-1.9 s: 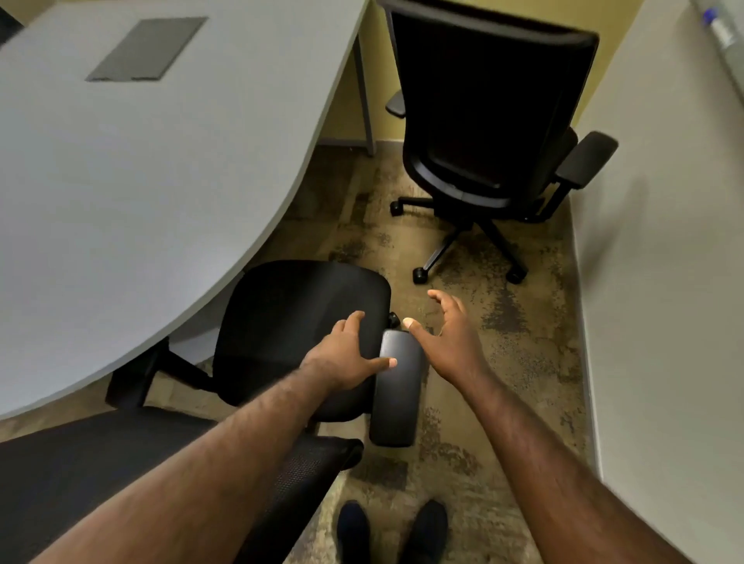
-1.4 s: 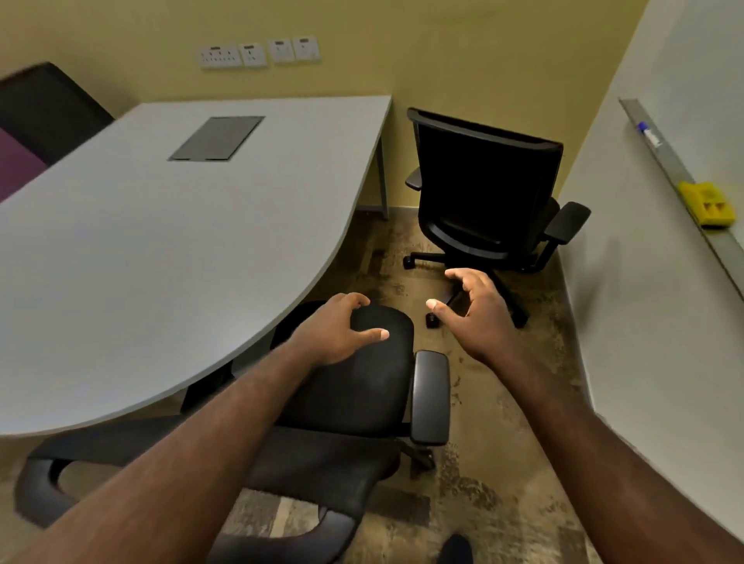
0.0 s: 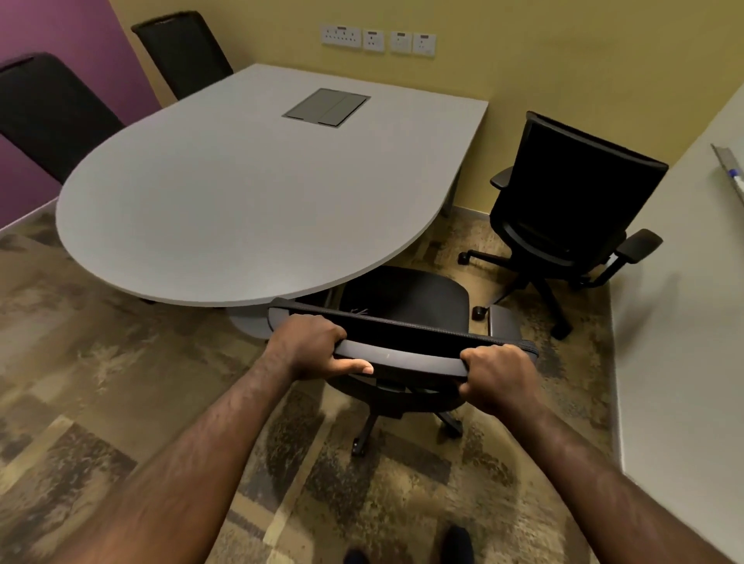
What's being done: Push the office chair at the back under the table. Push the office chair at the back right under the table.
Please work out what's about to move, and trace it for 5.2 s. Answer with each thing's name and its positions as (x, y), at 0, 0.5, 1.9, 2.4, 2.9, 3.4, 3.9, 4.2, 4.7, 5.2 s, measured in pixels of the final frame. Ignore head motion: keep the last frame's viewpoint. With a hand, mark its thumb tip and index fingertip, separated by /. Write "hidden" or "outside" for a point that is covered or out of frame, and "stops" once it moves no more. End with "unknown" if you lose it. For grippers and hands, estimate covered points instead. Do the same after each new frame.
black mesh-back office chair: (398, 361) (401, 346) (371, 299) (371, 291) (373, 287) (371, 286) (372, 286) (372, 288) (375, 304) (375, 304)
left hand: (372, 366)/(328, 353) (429, 339)/(377, 341) (416, 238)/(377, 259) (431, 222)/(396, 244) (442, 212)/(408, 236) (422, 207)/(404, 238) (428, 213)/(413, 239) (439, 216)/(413, 234) (426, 206)/(400, 217) (452, 156)/(425, 157)
right hand: (460, 383)/(468, 375) (498, 336)/(504, 328) (452, 227)/(455, 223) (452, 210)/(457, 208) (456, 199)/(463, 197) (464, 202)/(469, 198) (467, 203)/(470, 199) (465, 210)/(465, 199) (470, 206)/(461, 174) (519, 139)/(522, 112)

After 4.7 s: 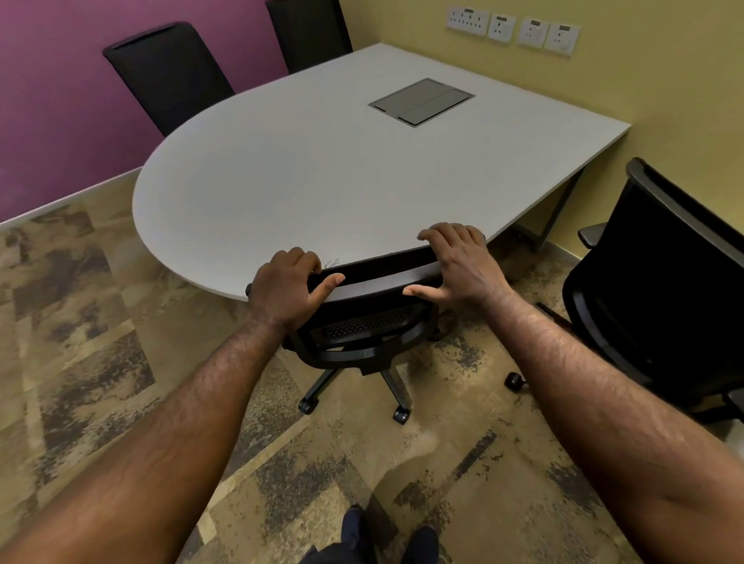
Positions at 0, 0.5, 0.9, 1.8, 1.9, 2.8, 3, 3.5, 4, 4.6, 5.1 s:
black mesh-back office chair: (651, 297) (651, 297) (651, 297) (651, 297) (673, 286) (665, 287) (664, 291) (660, 286) (644, 247) (655, 217) (658, 188)
left hand: (336, 272)/(314, 273) (383, 219)/(365, 208) (507, 186)/(488, 167) (663, 211)/(668, 175) (672, 214)/(677, 181) (680, 228)/(647, 219) (686, 241)/(644, 228) (698, 252)/(648, 242) (698, 221)/(648, 220) (719, 193)/(678, 199) (718, 164)/(685, 174)
right hand: (407, 286)/(424, 238) (493, 218)/(529, 175) (656, 215)/(718, 182) (719, 280)/outside (718, 281)/outside (724, 290)/(741, 299) (739, 300)/outside outside outside outside (736, 178)/(736, 166)

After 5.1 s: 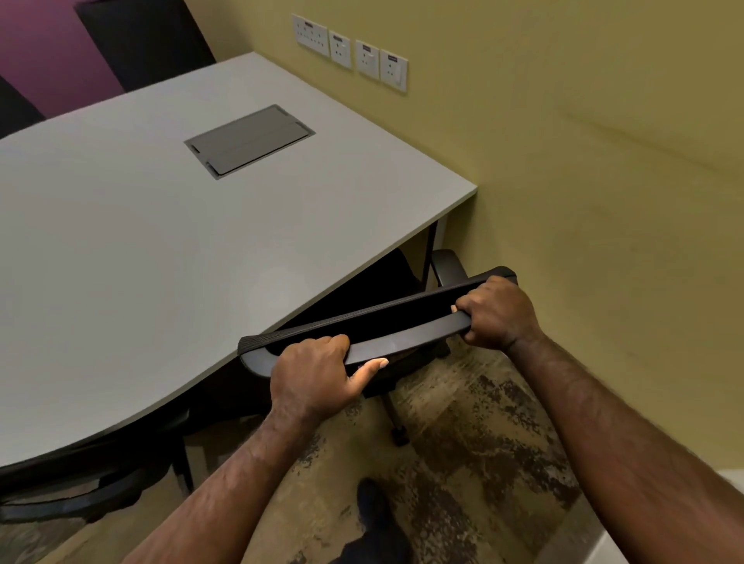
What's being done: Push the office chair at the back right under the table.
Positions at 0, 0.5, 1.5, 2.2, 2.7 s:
black mesh-back office chair: (381, 340) (390, 286) (415, 238) (422, 236) (424, 234)
left hand: (384, 357)/(336, 369) (397, 292)/(358, 310) (411, 243)/(379, 264) (410, 245)/(378, 263) (396, 226)/(354, 222)
right hand: (474, 341)/(472, 326) (467, 277)/(461, 263) (463, 230)/(457, 215) (460, 224)/(458, 213) (434, 196)/(429, 175)

